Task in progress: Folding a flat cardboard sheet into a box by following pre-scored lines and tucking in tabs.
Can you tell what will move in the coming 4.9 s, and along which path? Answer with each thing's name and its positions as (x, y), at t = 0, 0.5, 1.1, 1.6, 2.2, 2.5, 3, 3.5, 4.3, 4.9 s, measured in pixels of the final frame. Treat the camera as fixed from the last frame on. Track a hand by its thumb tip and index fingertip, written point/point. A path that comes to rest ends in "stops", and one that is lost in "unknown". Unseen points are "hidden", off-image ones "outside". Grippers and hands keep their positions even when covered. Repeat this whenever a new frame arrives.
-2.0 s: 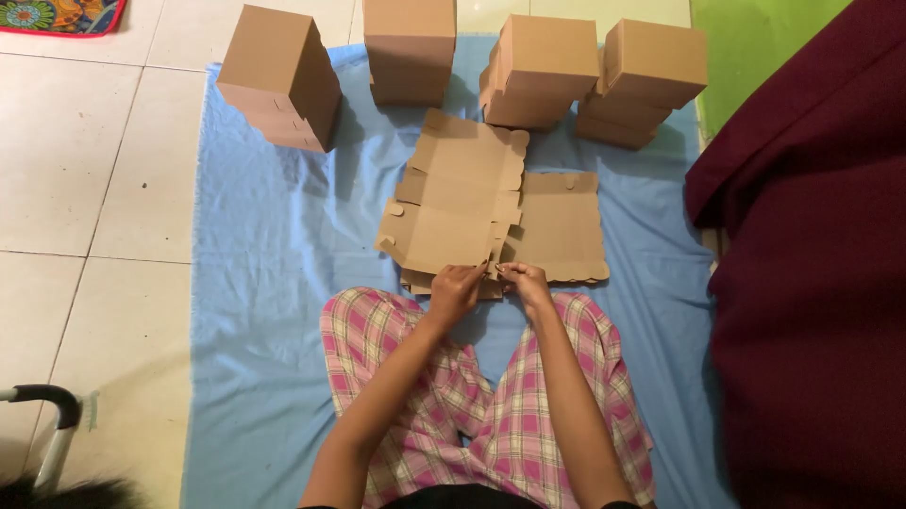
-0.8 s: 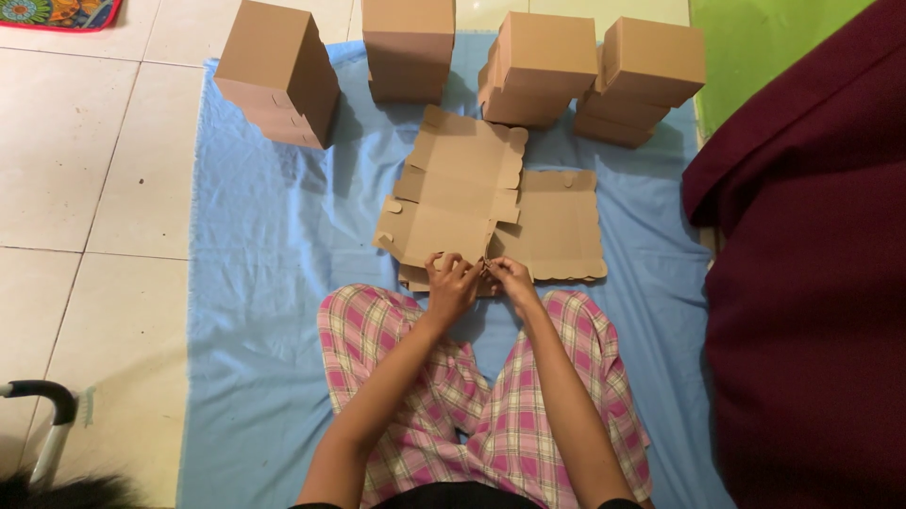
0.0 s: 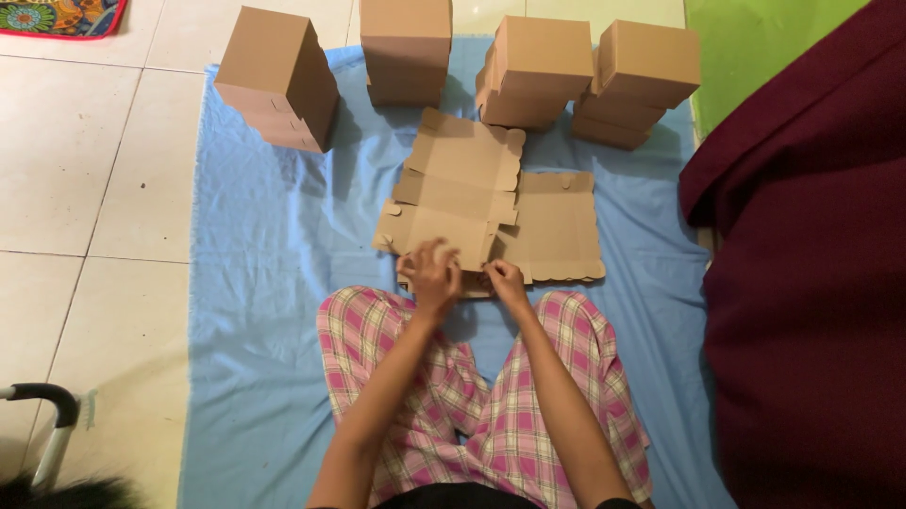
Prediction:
brown cardboard box blank with scalloped flaps: (453, 195) (471, 201) (476, 202) (487, 202) stops
left hand: (453, 261)/(458, 250) (403, 250)/(398, 243) (426, 257)/(435, 252) (443, 266)/(446, 255) (454, 270)/(441, 245) (458, 270)/(449, 250) (456, 270)/(450, 251) (458, 270)/(453, 255) (459, 273)/(455, 258) (466, 272)/(455, 259)
right hand: (484, 266)/(483, 274) (518, 260)/(516, 266) (469, 276)/(468, 273) (469, 268)/(472, 270) (479, 265)/(480, 271) (481, 264)/(478, 269) (480, 265)/(474, 265) (480, 262)/(475, 262) stops

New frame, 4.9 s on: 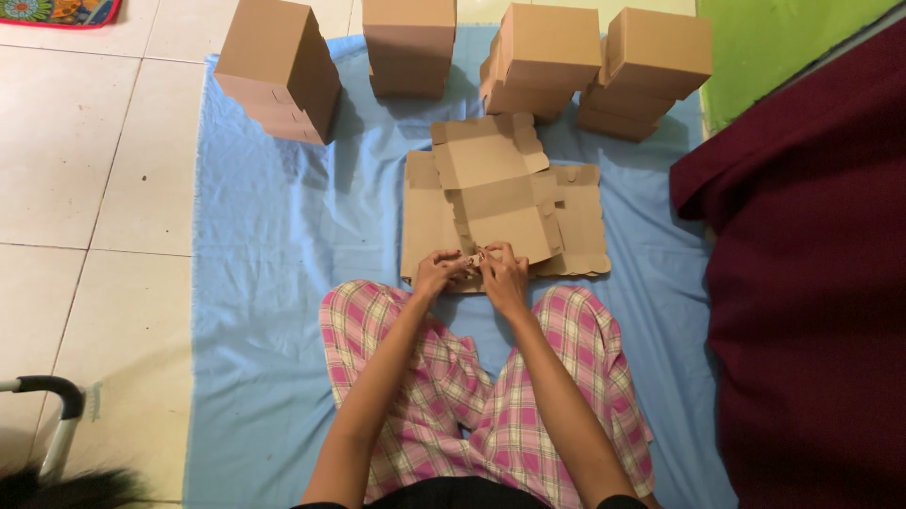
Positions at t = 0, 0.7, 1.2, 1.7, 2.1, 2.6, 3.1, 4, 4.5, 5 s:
left hand: (468, 266)/(457, 254) (472, 267)/(460, 254) (471, 267)/(457, 256) (473, 268)/(454, 257) (477, 265)/(455, 258) (477, 263)/(462, 276) (456, 256)/(452, 257) (444, 257)/(450, 226) (554, 209)/(535, 184) (530, 198)/(536, 191)
right hand: (480, 256)/(476, 252) (475, 258)/(473, 248) (474, 257)/(472, 250) (474, 257)/(470, 253) (476, 258)/(474, 267) (477, 261)/(476, 270) (546, 239)/(565, 229) (512, 249)/(546, 226) (519, 253)/(538, 234) (523, 248)/(521, 235)

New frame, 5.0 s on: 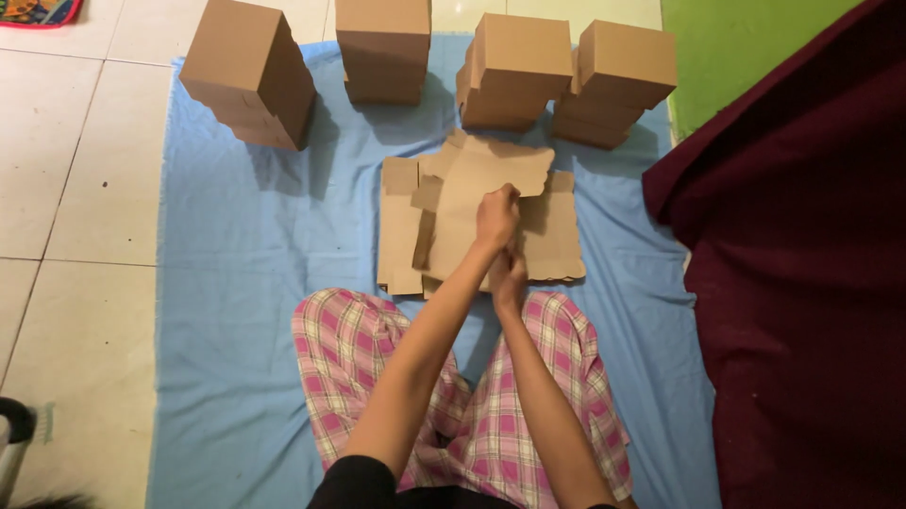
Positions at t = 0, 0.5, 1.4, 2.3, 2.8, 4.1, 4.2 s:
left hand: (512, 204)/(519, 197) (511, 250)/(515, 242) (502, 261)/(507, 252) (495, 258)/(504, 250) (500, 261)/(507, 251) (506, 253)/(507, 249) (506, 255)/(506, 252)
right hand: (506, 255)/(504, 242) (515, 253)/(517, 251) (517, 256)/(517, 253) (519, 253)/(520, 253) (516, 254)/(519, 254) (504, 249)/(509, 247) (502, 248)/(509, 247)

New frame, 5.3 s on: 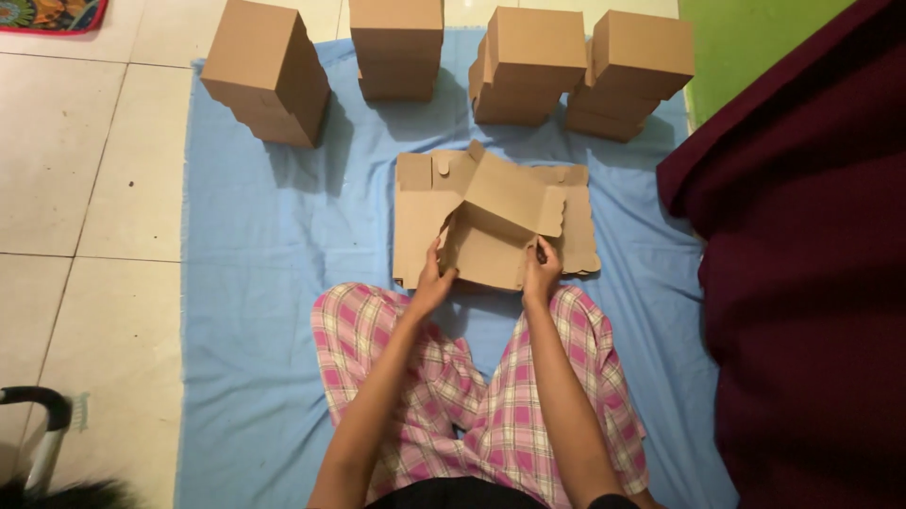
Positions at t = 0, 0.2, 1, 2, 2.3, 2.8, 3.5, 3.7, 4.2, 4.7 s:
brown cardboard box blank with scalloped flaps: (498, 225) (498, 224) (496, 224) (511, 232) (515, 233) (518, 232) (524, 238) (517, 233) (496, 229) (491, 237)
left hand: (457, 271)/(439, 238) (448, 264)/(436, 237) (454, 257)/(433, 231) (474, 282)/(470, 244) (477, 287)/(477, 251) (480, 291)/(481, 259) (481, 291)/(481, 252) (471, 284)/(472, 247) (453, 262)/(452, 251) (448, 257)/(446, 260)
right hand: (529, 247)/(538, 234) (530, 244)/(539, 232) (534, 247)/(545, 240) (473, 253)/(471, 237) (485, 245)/(490, 242) (491, 235)/(507, 234) (522, 225)/(524, 221) (504, 233)/(511, 226) (464, 249)/(463, 246) (466, 258)/(463, 254)

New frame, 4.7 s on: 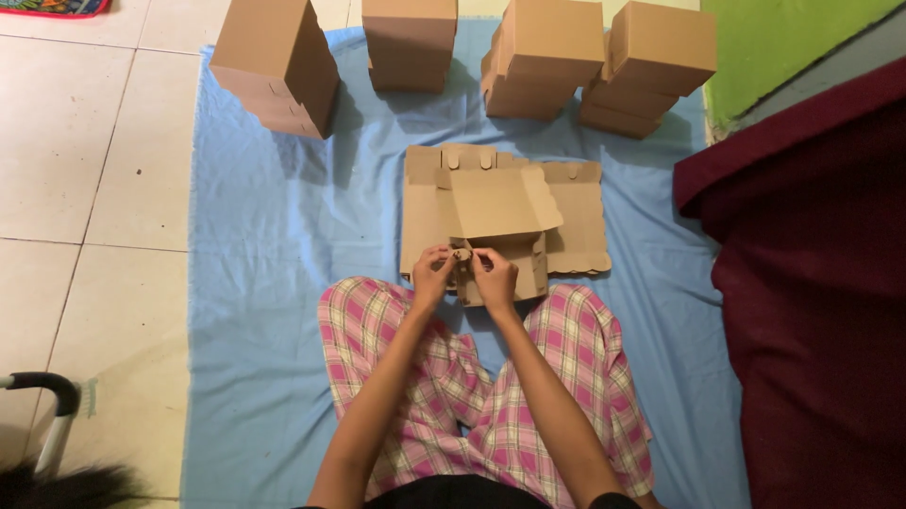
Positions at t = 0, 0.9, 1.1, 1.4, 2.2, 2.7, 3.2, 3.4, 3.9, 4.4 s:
left hand: (456, 254)/(454, 257) (456, 262)/(454, 257) (459, 263)/(452, 258) (461, 262)/(454, 256) (465, 260)/(453, 257) (463, 257)/(444, 241) (452, 265)/(456, 244) (452, 261)/(459, 242) (458, 255)/(441, 244) (536, 249)/(520, 253)
right hand: (474, 257)/(472, 252) (466, 257)/(471, 250) (466, 256)/(470, 248) (467, 257)/(470, 249) (466, 267)/(471, 249) (486, 261)/(474, 250) (567, 237)/(576, 220) (576, 237)/(578, 226) (548, 235)/(553, 229) (537, 248)/(534, 243)

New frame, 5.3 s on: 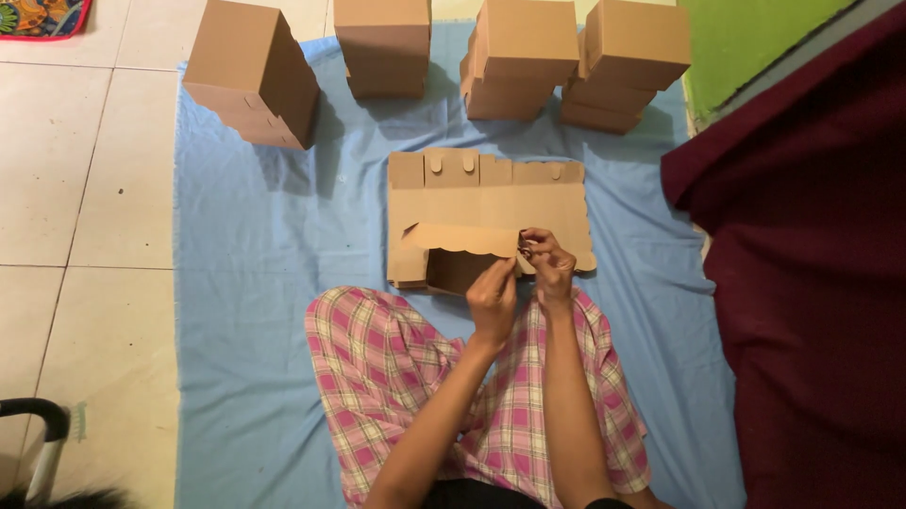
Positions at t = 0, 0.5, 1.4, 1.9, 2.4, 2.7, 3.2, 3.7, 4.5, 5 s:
brown cardboard box blank with scalloped flaps: (471, 254) (471, 254) (471, 256) (473, 254) (475, 253) (479, 251) (482, 258) (489, 265) (494, 255) (494, 257)
left hand: (512, 266)/(518, 261) (512, 266)/(519, 261) (514, 264)/(520, 258) (524, 265)/(525, 253) (520, 266)/(525, 250) (476, 256)/(469, 239) (432, 247)/(438, 227) (433, 260)/(445, 244) (435, 255)/(444, 249) (443, 254)/(448, 253)
right hand: (524, 252)/(527, 252) (526, 257)/(529, 258) (536, 252)/(538, 255) (533, 252)/(536, 255) (519, 255)/(532, 233) (517, 239)/(530, 223) (532, 242)/(547, 230) (436, 279)/(449, 278) (465, 258)/(465, 262) (460, 261)/(458, 263)

